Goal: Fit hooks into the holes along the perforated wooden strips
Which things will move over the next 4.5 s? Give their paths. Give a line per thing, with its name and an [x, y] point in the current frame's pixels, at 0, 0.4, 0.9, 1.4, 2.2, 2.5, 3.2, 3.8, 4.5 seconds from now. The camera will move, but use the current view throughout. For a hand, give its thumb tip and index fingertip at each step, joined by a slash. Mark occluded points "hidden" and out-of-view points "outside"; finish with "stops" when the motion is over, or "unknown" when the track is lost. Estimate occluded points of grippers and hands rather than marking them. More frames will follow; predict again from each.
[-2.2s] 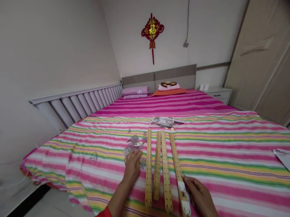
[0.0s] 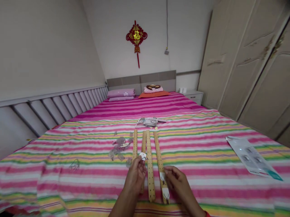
white plastic hook: [143, 156] [160, 167] [164, 172] [159, 168] [161, 164] [161, 164] [161, 165] [161, 165] [161, 167]
left hand: [141, 156]/[140, 157] [159, 168]/[157, 167] [163, 177]/[163, 175] [160, 168]/[159, 171] [160, 166]/[162, 163] [158, 167]/[162, 165] [157, 167]/[161, 166] [158, 167]/[161, 161] [159, 167]/[161, 163]
right hand: [165, 170]/[164, 170] [168, 167]/[164, 166] [166, 173]/[167, 169] [166, 168]/[165, 167] [161, 161]/[163, 162] stops

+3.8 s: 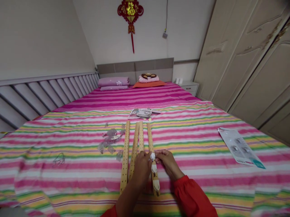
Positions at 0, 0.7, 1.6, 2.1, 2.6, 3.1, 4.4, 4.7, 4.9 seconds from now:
white plastic hook: hidden hidden hidden hidden hidden [108, 138] [152, 156] [154, 148] [154, 146]
left hand: [150, 159]/[153, 153] [151, 159]/[153, 155] [120, 140]/[121, 136] [116, 138]/[116, 136] [115, 137]/[116, 136] [112, 135]/[113, 135] [151, 158]/[149, 155] [152, 145]/[152, 152] [154, 144]/[152, 146]

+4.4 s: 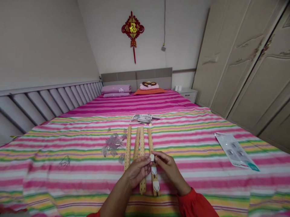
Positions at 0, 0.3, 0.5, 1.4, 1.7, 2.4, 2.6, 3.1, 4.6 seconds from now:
white plastic hook: [152, 157] [154, 150] [154, 149] [152, 150] stops
left hand: [152, 159]/[149, 157] [152, 148]/[152, 155] [154, 147]/[152, 149] [150, 150]/[151, 148] [150, 149]/[151, 149] [149, 151]/[151, 149] [150, 151]/[152, 148] [151, 151]/[152, 150] [115, 141]/[114, 142]
right hand: [155, 158]/[152, 152] [156, 153]/[155, 153] [156, 150]/[156, 152] [153, 147]/[156, 152] [153, 148]/[156, 152] [153, 147]/[156, 152] [152, 147]/[156, 152] [152, 148]/[156, 153] [154, 145]/[156, 152]

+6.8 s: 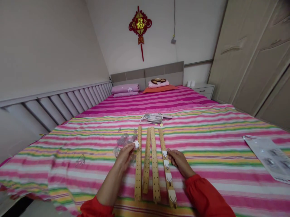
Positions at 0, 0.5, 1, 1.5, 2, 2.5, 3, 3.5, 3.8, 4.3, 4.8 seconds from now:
perforated wooden strip: [165, 159] [165, 159] [165, 159] [165, 159] [165, 159] [165, 159] [165, 159] [165, 159] [165, 159] [166, 160] [171, 169]
white plastic hook: [169, 177] [169, 177] [169, 177] [169, 177] [169, 177] [169, 177] [169, 177] [169, 177] [169, 177] [169, 178] [177, 193]
white plastic hook: [166, 164] [166, 164] [166, 164] [166, 164] [166, 164] [166, 164] [166, 164] [166, 164] [166, 164] [167, 164] [173, 175]
white plastic hook: [165, 154] [165, 154] [165, 154] [165, 154] [165, 154] [165, 154] [165, 154] [165, 154] [165, 154] [165, 154] [169, 163]
white plastic hook: [136, 145] [159, 149] [164, 144] [163, 144] [163, 145] [163, 145] [163, 145] [163, 147] [162, 146] [163, 146] [166, 153]
left hand: [135, 144]/[134, 144] [158, 149]/[156, 149] [165, 143]/[162, 144] [162, 146]/[162, 143] [160, 147]/[162, 145] [161, 147]/[162, 146] [161, 147]/[164, 147] [162, 148]/[163, 146] [162, 146]/[163, 145] [162, 154]/[164, 147] [167, 160]/[169, 156]
right hand: [168, 148]/[170, 156] [166, 150]/[165, 153] [167, 144]/[168, 148] [166, 143]/[168, 147] [165, 144]/[167, 147] [165, 144]/[167, 147] [164, 143]/[167, 147] [164, 144]/[167, 147] [163, 143]/[167, 149] [166, 143]/[167, 151] [170, 152]/[172, 162]

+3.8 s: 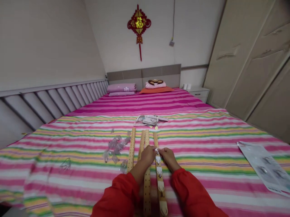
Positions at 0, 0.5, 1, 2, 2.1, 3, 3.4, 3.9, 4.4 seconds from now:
perforated wooden strip: [159, 165] [160, 166] [165, 177] stops
white plastic hook: [161, 186] [161, 186] [170, 204] [170, 201] stops
white plastic hook: [159, 171] [160, 171] [166, 184] stops
white plastic hook: [158, 159] [159, 159] [163, 170] stops
white plastic hook: [157, 151] [157, 151] [160, 159] stops
white plastic hook: hidden hidden hidden hidden hidden [126, 140] [142, 149] [155, 155] [158, 149]
left hand: [157, 150]/[158, 149] [156, 160]/[158, 152] [161, 167]/[163, 162] [124, 146]/[124, 143] [124, 145]/[125, 143] [125, 139]/[126, 140] [141, 148]/[144, 147] [153, 153]/[156, 152] [160, 146]/[158, 146]
right hand: [158, 148]/[162, 154] [161, 148]/[162, 157] [165, 158]/[166, 169] [165, 159]/[164, 166] [166, 158]/[165, 166] [166, 158]/[166, 166] [168, 155]/[167, 161] [156, 156]/[157, 156] [160, 147]/[161, 151]

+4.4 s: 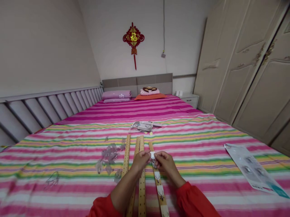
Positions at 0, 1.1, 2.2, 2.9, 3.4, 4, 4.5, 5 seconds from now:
perforated wooden strip: [159, 183] [159, 183] [159, 183] [159, 183] [161, 191] stops
white plastic hook: [160, 190] [160, 190] [160, 190] [160, 190] [163, 200] stops
white plastic hook: [157, 175] [157, 175] [157, 175] [157, 176] [160, 184] stops
white plastic hook: [155, 164] [155, 164] [155, 164] [155, 165] [158, 171] stops
white plastic hook: [153, 155] [153, 155] [153, 157] [153, 156] [156, 161] stops
left hand: [154, 152]/[152, 152] [149, 155]/[150, 153] [151, 156]/[155, 158] [156, 157]/[154, 153] [160, 165]/[159, 161] [90, 169]/[93, 164] [89, 171]/[92, 166] [90, 178]/[89, 172]
right hand: [154, 153]/[155, 157] [154, 152]/[157, 156] [154, 153]/[157, 156] [157, 156]/[157, 162] [159, 163]/[160, 172] [162, 162]/[160, 168] stops

